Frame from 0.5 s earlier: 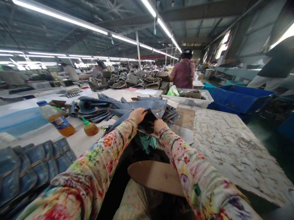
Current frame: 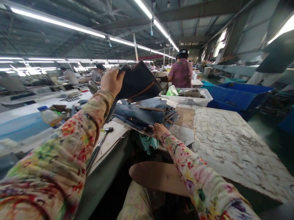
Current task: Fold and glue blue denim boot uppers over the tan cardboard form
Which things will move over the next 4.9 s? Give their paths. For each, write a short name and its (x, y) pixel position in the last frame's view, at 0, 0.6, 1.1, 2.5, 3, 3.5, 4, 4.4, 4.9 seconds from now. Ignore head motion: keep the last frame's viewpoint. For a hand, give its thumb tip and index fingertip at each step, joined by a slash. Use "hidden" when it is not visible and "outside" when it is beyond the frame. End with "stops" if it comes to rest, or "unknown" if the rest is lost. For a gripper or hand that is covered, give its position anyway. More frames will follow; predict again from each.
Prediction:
blue denim boot upper with tan strip: (136, 84) (155, 90) (151, 130) (174, 183) (174, 183) (171, 181) (165, 178) (165, 179) (165, 176)
small gray smoothing tool: hidden (213, 124) (216, 120) (212, 207) (212, 208) (214, 205) (225, 197) (208, 185) (188, 181)
left hand: (123, 73)/(120, 78) (98, 48)/(125, 56) (100, 130)/(105, 124) (178, 187)/(183, 177) (177, 186)/(183, 180) (182, 184)/(183, 182) (204, 197)/(202, 187) (202, 195)/(201, 186) (184, 189)/(186, 182)

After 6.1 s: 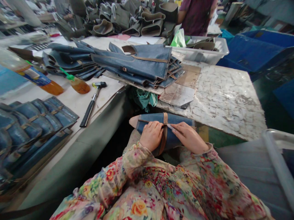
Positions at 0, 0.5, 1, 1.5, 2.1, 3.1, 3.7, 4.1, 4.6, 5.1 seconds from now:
small black-handled hammer: (92, 103) (92, 103) (92, 103) (92, 103) (92, 103) (92, 103) (92, 103) (92, 103) (96, 93) hidden
small gray smoothing tool: (170, 126) (168, 127) (167, 125) (170, 125) (200, 134) (147, 123) (143, 122) (165, 127) (175, 132) (179, 133)
left hand: (162, 130)/(163, 126) (163, 132)/(165, 128) (164, 131)/(166, 127) (162, 133)/(166, 127) (162, 132)/(165, 126) (143, 128)/(146, 123) (138, 127)/(140, 122) (129, 120)/(129, 117) (99, 101)/(98, 103) unknown
right hand: (173, 130)/(169, 125) (172, 132)/(168, 127) (171, 129)/(166, 126) (173, 131)/(169, 126) (204, 140)/(199, 132) (150, 127)/(147, 124) (147, 125)/(143, 122) (169, 132)/(165, 128) (179, 139)/(175, 131) (182, 140)/(179, 132)

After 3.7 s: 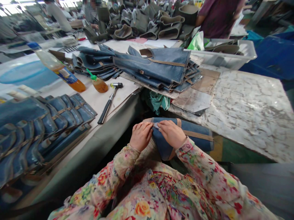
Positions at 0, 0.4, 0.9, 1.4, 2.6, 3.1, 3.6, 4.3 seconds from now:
small black-handled hammer: (110, 101) (110, 101) (114, 93) hidden (159, 137) (162, 139) (183, 138) (134, 103)
small gray smoothing tool: (156, 125) (179, 134) (189, 140) (194, 142) (193, 142) (195, 144) (195, 143) (196, 146)
left hand: (151, 130)/(153, 125) (142, 122)/(143, 119) (117, 101)/(115, 102) unknown
right hand: (160, 129)/(156, 126) (184, 140)/(178, 134) (194, 148)/(189, 139) (197, 151)/(194, 141) (198, 151)/(194, 141) (198, 151)/(194, 141) (199, 154)/(196, 142) (202, 157)/(199, 143)

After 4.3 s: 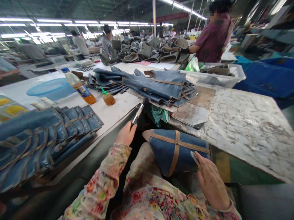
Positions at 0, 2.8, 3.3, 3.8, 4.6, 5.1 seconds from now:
blue denim boot upper with tan strip: (161, 84) (161, 84) (159, 82) (160, 76) (159, 80) (158, 96)
small black-handled hammer: (137, 115) (115, 110) stops
left hand: (136, 126)/(135, 123) (167, 124)/(168, 123) (164, 96)/(167, 92) (165, 77)/(163, 76) (157, 73)/(156, 73) (137, 54)/(139, 56)

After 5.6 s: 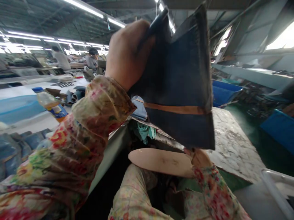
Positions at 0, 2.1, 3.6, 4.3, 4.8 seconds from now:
blue denim boot upper with tan strip: (177, 92) (167, 172) (166, 166) (163, 162) (163, 162)
small gray smoothing tool: hidden (193, 152) (201, 184) (195, 166) (181, 163)
left hand: (153, 41)/(148, 43) (135, 166)/(135, 164) (178, 167)/(180, 162) (193, 172)/(192, 165) (178, 168)/(179, 161)
right hand: (189, 140)/(185, 138) (190, 158)/(195, 161) (198, 185)/(194, 174) (200, 172)/(197, 161) (185, 170)/(180, 162)

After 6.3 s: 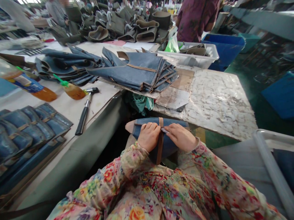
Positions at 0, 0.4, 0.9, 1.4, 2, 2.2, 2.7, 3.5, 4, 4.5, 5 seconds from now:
small black-handled hammer: (85, 109) (85, 109) (85, 109) (85, 109) (85, 109) (85, 109) (85, 109) (85, 109) (85, 109) (87, 101) (140, 135)
small gray smoothing tool: (164, 130) (164, 129) (163, 126) (164, 129) (164, 131) (162, 128) (152, 128) (142, 126) (159, 129) (168, 133) (172, 136)
left hand: (159, 131)/(159, 131) (159, 134)/(161, 130) (160, 134)/(162, 131) (158, 133)/(162, 129) (158, 134)/(162, 131) (152, 134)/(156, 130) (147, 133)/(151, 128) (136, 132)/(137, 125) (129, 129)/(130, 125) (91, 110)/(89, 110) (130, 148)/(131, 144)
right hand: (168, 133)/(163, 130) (167, 132)/(163, 129) (166, 130)/(163, 126) (167, 133)/(164, 129) (168, 135)/(163, 130) (167, 133)/(161, 128) (156, 132)/(150, 128) (146, 130)/(141, 126) (165, 136)/(160, 129) (172, 140)/(168, 132) (175, 142)/(171, 135)

